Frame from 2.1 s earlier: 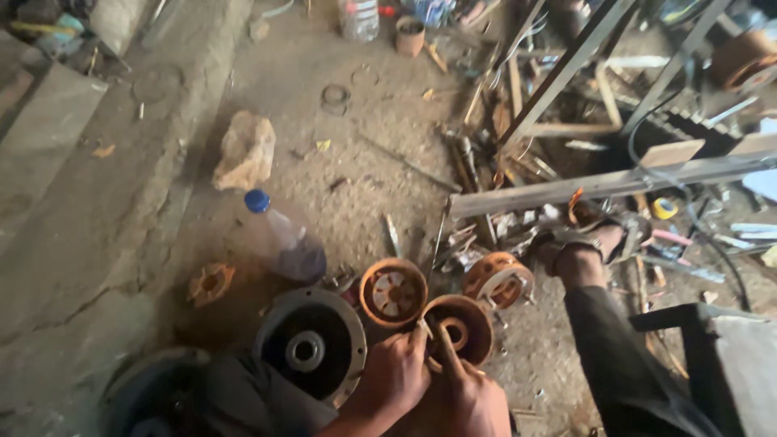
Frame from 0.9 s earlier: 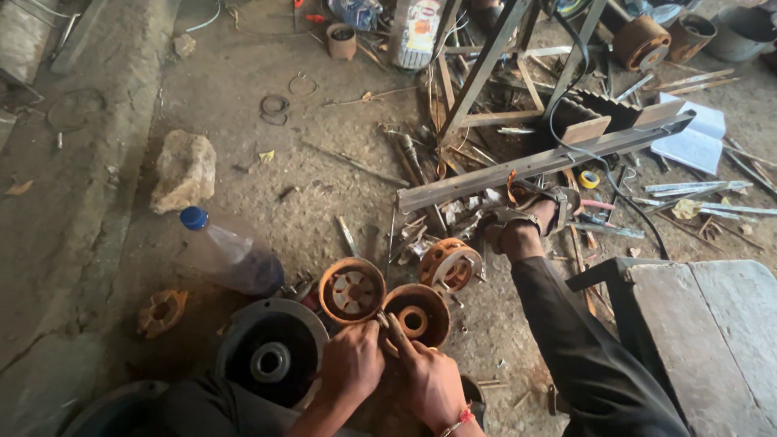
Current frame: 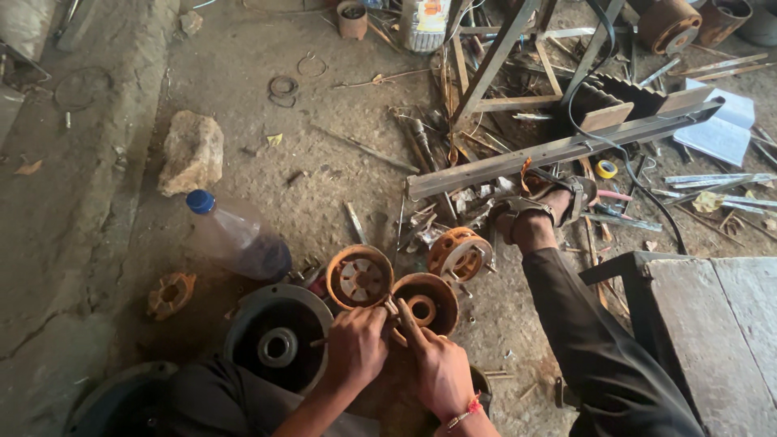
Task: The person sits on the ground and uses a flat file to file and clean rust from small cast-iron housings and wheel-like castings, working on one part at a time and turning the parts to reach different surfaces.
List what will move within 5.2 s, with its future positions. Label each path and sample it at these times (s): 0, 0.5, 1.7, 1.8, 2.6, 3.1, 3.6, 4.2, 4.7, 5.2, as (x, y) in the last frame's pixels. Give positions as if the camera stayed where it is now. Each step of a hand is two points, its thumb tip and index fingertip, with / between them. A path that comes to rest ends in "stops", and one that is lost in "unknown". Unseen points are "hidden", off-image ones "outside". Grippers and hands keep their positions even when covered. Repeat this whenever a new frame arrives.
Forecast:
thin wooden stick: (354, 333) (358, 337) (361, 331) (361, 329) (370, 329) (368, 330) (373, 333) (373, 334) (375, 332) (379, 334)
left hand: (376, 328)/(381, 314) (379, 333)/(387, 312) (379, 329)/(382, 317) (380, 329)/(383, 313) (387, 326)/(387, 319) (384, 330)/(386, 322) (398, 331)/(395, 318) (392, 326)/(391, 317) (393, 328)/(387, 322) (396, 336)/(401, 319)
right hand: (407, 364)/(405, 302) (412, 369)/(406, 307) (422, 356)/(413, 305) stops

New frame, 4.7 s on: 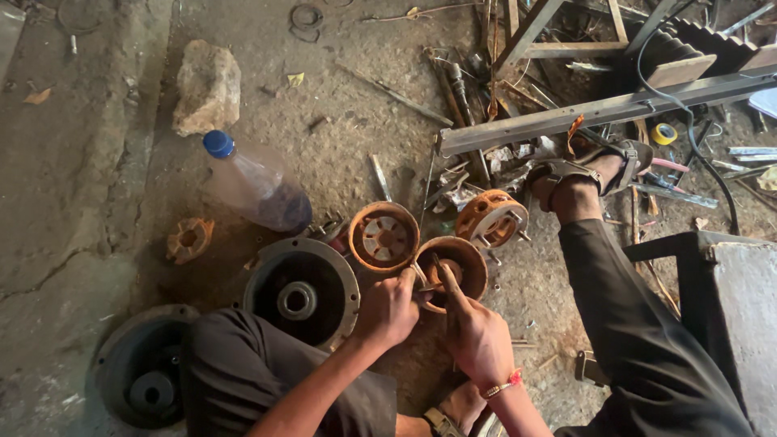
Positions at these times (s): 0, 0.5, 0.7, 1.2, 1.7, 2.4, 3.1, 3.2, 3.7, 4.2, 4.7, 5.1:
thin wooden stick: (398, 294) (404, 298) (404, 299) (403, 304) (405, 302) (406, 300) (407, 302) (409, 301) (410, 305) (407, 304) (412, 305) (405, 302)

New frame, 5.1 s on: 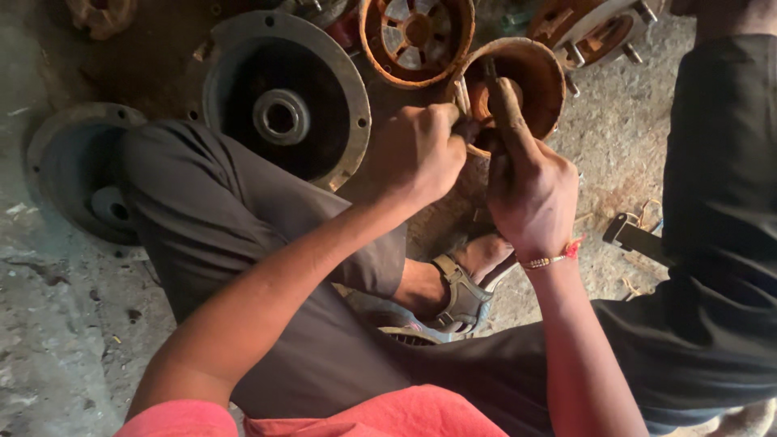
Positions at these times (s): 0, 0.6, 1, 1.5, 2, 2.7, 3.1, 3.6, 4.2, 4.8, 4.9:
flat dark metal file blade: (497, 110) (498, 111) (507, 105) (494, 111) (507, 96) (503, 104) (506, 102) (484, 105) (486, 103) (489, 108) (485, 110)
thin wooden stick: (435, 132) (438, 136) (443, 127) (434, 128) (449, 128) (437, 131) (448, 138) (433, 129) (426, 119) (440, 109) (438, 110)
left hand: (454, 130)/(455, 126) (454, 132)/(459, 112) (459, 126)/(462, 109) (448, 132)/(459, 97) (469, 120)/(465, 112) (455, 129)/(462, 113) (472, 135)/(472, 98) (453, 131)/(451, 125) (457, 122)/(449, 109) (458, 131)/(454, 104) (449, 128)/(448, 113)
right hand: (501, 146)/(504, 78) (500, 144)/(505, 79) (510, 147)/(512, 74) (495, 145)/(499, 79) (512, 144)/(512, 70) (503, 142)/(506, 69) (501, 141)/(509, 64) (477, 149)/(490, 82) (482, 149)/(497, 66) stops

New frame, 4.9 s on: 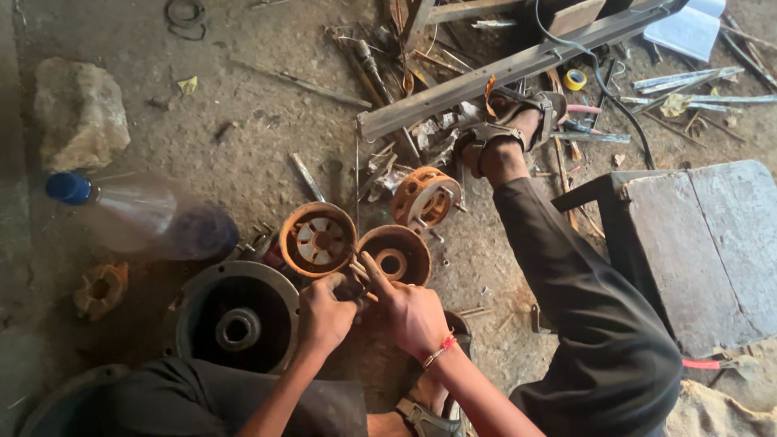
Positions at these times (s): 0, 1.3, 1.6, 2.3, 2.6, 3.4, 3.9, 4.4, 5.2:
thin wooden stick: (347, 289) (348, 292) (343, 300) (329, 305) (330, 314) (320, 311) (320, 307) (323, 311) (317, 299)
left hand: (359, 298)/(356, 288) (368, 292)/(356, 271) (362, 297)/(350, 274) (350, 293)/(345, 271) (346, 296)/(346, 275) (345, 291)/(344, 275) (349, 289)/(347, 275) (349, 291)/(349, 277) (350, 284)/(347, 277)
right hand: (386, 308)/(368, 252) (390, 316)/(371, 258) (382, 314)/(369, 261) (373, 315)/(365, 261) (371, 315)/(369, 259) stops

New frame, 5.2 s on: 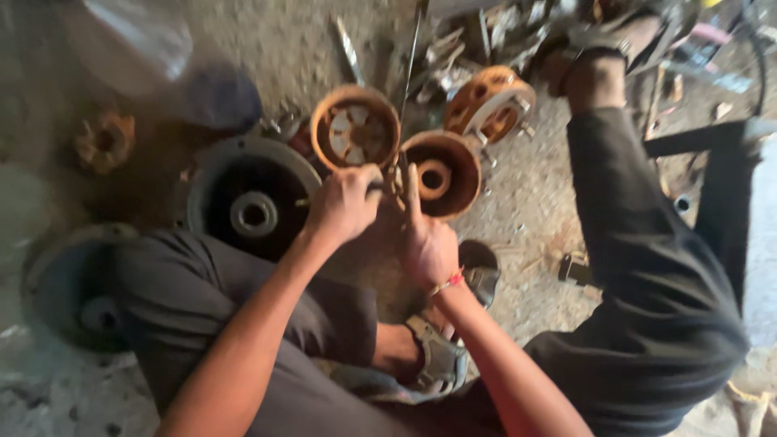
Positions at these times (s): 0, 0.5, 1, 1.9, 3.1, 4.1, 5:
right hand: (400, 220)/(416, 153) (403, 224)/(421, 157) (403, 222)/(420, 157) (404, 223)/(418, 159) (402, 223)/(420, 151) (400, 224)/(414, 153) (403, 242)/(420, 177)

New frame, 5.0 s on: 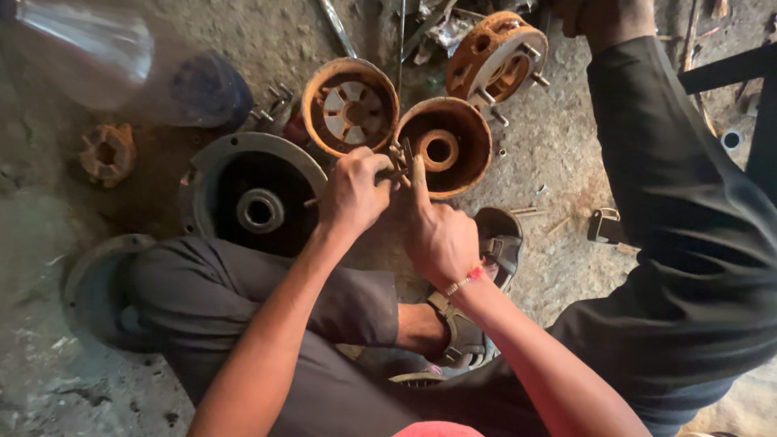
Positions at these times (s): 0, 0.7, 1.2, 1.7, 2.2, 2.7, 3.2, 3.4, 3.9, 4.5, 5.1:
flat dark metal file blade: (414, 178) (416, 193) (414, 174) (417, 200) (541, 174) (521, 190) (520, 191) (531, 183) (523, 183) (517, 183) (517, 181)
thin wooden stick: (354, 187) (359, 187) (363, 184) (367, 187) (388, 191) (396, 192) (418, 213) (471, 312) (431, 243) (398, 187) (387, 157)
left hand: (400, 172)/(395, 163) (403, 171)/(399, 167) (403, 164)/(394, 165) (402, 164)/(398, 166) (415, 180)/(407, 180) (418, 179)/(413, 186) (438, 202)/(433, 206) (483, 305)/(481, 310) (463, 249)/(456, 247) (407, 198)/(417, 173) (399, 160)/(399, 147)
right hand: (415, 219)/(425, 149) (414, 231)/(418, 189) (410, 224)/(413, 201) (422, 246)/(420, 202) (530, 189)/(554, 116) (513, 199)/(526, 139) (507, 197)/(523, 138) (521, 195)/(540, 138) (517, 196)/(527, 138) (506, 205)/(521, 147) (508, 203)/(521, 146)

